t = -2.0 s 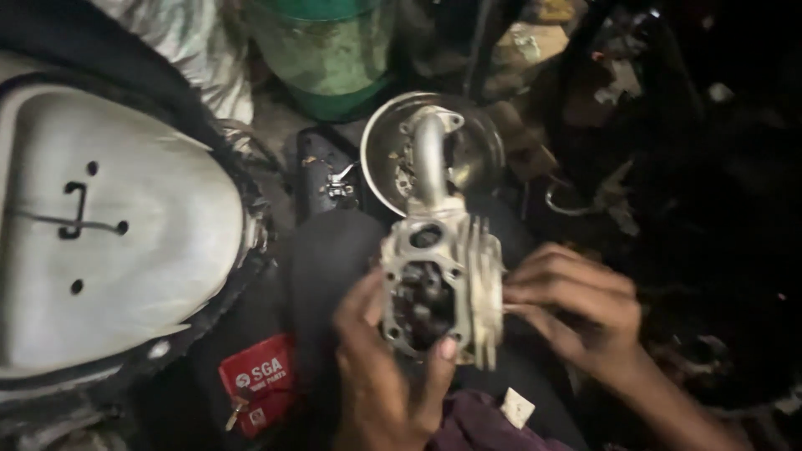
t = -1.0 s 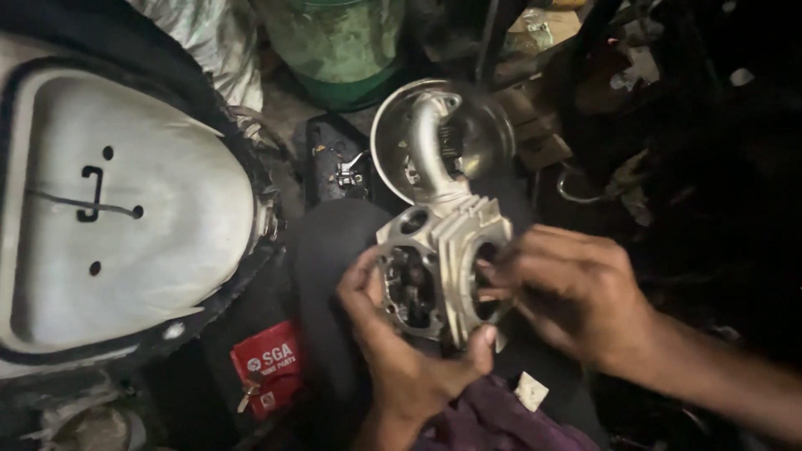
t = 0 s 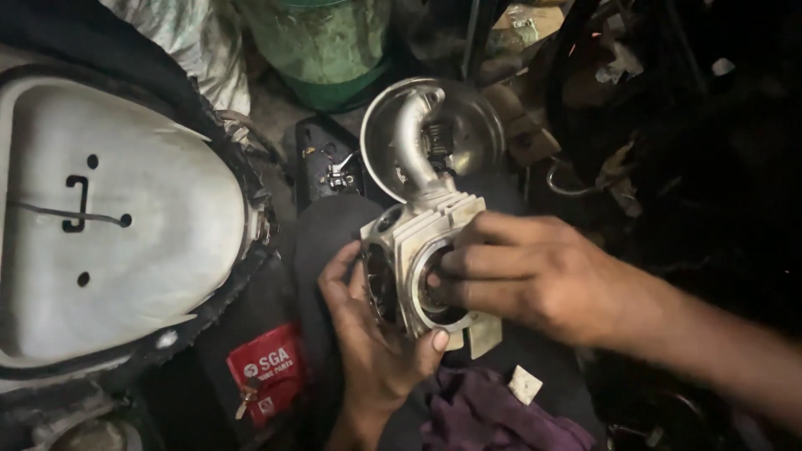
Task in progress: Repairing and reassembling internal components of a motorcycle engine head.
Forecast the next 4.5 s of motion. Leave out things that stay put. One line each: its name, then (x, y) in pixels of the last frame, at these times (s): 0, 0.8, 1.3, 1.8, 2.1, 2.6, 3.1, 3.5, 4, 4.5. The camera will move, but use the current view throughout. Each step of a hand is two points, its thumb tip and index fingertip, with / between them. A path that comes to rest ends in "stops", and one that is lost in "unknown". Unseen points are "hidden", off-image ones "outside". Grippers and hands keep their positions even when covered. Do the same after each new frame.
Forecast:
steel camshaft with bearing: (434, 283) (478, 266) hidden hidden hidden hidden hidden hidden hidden hidden
left hand: (438, 329)/(356, 244) (488, 330)/(356, 251) (496, 339)/(366, 251) (496, 332)/(370, 252) (503, 331)/(374, 256) (507, 331)/(372, 257) (516, 337)/(382, 261) (506, 330)/(383, 270) (494, 336)/(398, 271) (493, 347)/(415, 271)
right hand: (468, 318)/(440, 289) (494, 280)/(489, 262) (526, 266)/(507, 255) (534, 264)/(524, 246) (504, 265)/(518, 262) (515, 287)/(490, 259) (514, 292)/(496, 238) (511, 298)/(497, 241) (492, 313)/(490, 245) (504, 301)/(502, 246)

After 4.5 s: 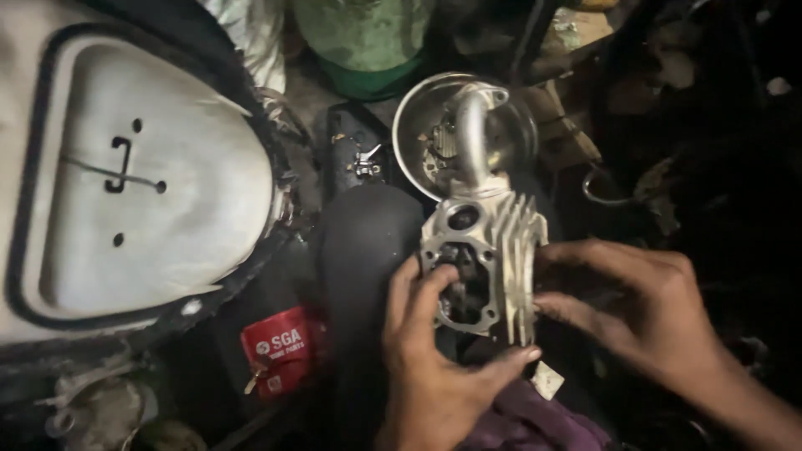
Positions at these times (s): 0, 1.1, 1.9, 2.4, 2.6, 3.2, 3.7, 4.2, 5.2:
silver cylinder head with intake pipe: (481, 266) (476, 271) (482, 264) (476, 269) (473, 271) (473, 270) (468, 277) (475, 270) (461, 272)
left hand: (531, 355)/(457, 269) (523, 353)/(439, 272) (506, 354)/(411, 262) (507, 348)/(406, 247) (522, 346)/(418, 241) (543, 347)/(422, 251) (519, 332)/(419, 246) (525, 332)/(420, 240) (521, 323)/(408, 240)
right hand: (544, 309)/(549, 253) (538, 324)/(544, 257) (566, 293)/(560, 255) (552, 308)/(551, 260) (547, 310)/(548, 260) (534, 314)/(547, 266) (528, 328)/(536, 277) (531, 300)/(542, 277) (519, 298)/(523, 281)

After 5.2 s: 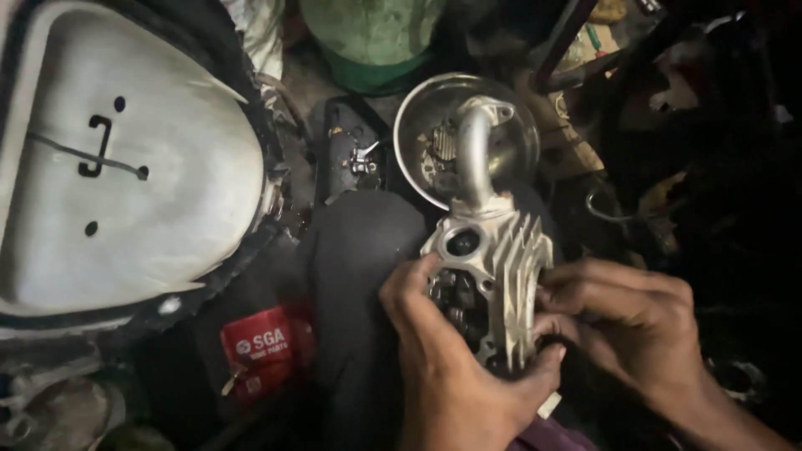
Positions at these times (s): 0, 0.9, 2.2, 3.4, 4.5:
silver cylinder head with intake pipe: (486, 288) (493, 285) (493, 288) (500, 289) (506, 275)
left hand: (550, 349)/(437, 253) (537, 351)/(429, 247) (557, 377)/(431, 249) (518, 384)/(412, 241) (576, 374)/(430, 248)
right hand: (542, 318)/(547, 301) (525, 327)/(542, 320) (531, 336)/(550, 323) (589, 324)/(601, 291) (565, 383)/(544, 283)

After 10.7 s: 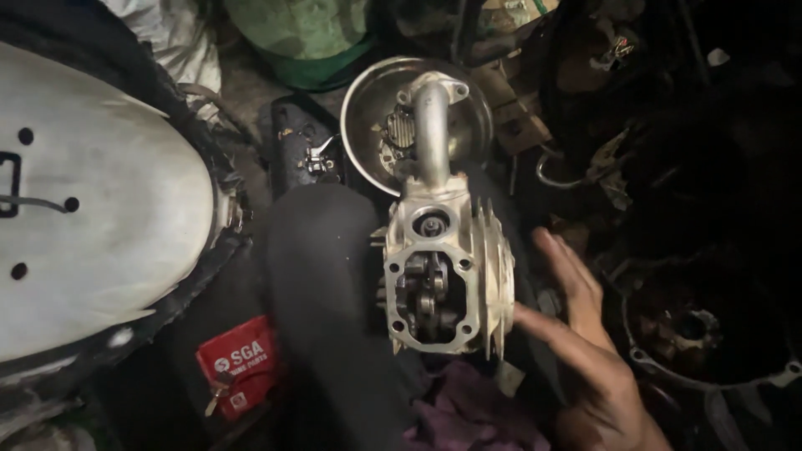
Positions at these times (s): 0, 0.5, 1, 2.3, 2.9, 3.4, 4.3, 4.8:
silver cylinder head with intake pipe: (445, 273) (446, 274) (428, 297) (435, 306) (429, 307) (434, 311) (440, 312) (433, 309)
steel camshaft with bearing: hidden hidden hidden (420, 337) (416, 337) (423, 332) (430, 332) (447, 322)
right hand: (566, 393)/(508, 298) (575, 378)/(525, 293) (531, 446)/(483, 346) outside/(441, 346) outside/(429, 336) outside/(437, 366) outside/(449, 354) (451, 438)/(463, 319)

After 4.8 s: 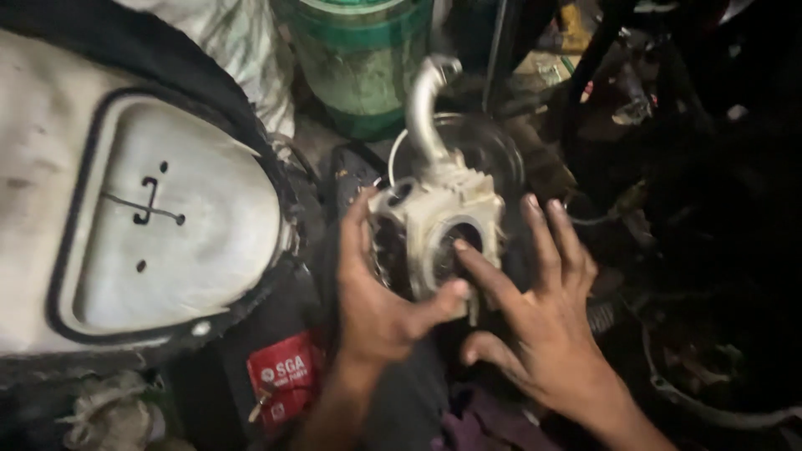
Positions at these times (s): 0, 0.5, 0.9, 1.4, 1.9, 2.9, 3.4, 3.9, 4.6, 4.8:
silver cylinder head with intake pipe: (436, 238) (478, 240) (478, 238) (473, 236) (472, 235) (471, 230) (494, 231) (494, 229) (477, 259) (477, 259)
purple rag with white tag: (489, 423) (489, 423) (489, 423) (489, 423) (489, 423) (489, 423) (489, 423) (489, 423) (558, 418) (523, 430)
left hand: (461, 288)/(382, 182) (548, 322)/(421, 188) (563, 310)/(425, 200) (556, 306)/(421, 218) (556, 304)/(418, 218) (531, 287)/(426, 216) (525, 270)/(438, 209) (522, 274)/(433, 215) (536, 422)/(489, 356) (528, 421)/(507, 358)
right hand: (454, 348)/(461, 253) (513, 341)/(512, 263) (545, 342)/(538, 276) (525, 329)/(517, 235) (535, 337)/(519, 247) (539, 315)/(519, 254) (566, 334)/(564, 287) (553, 313)/(559, 269) (594, 446)/(594, 427) (541, 423)/(544, 414)

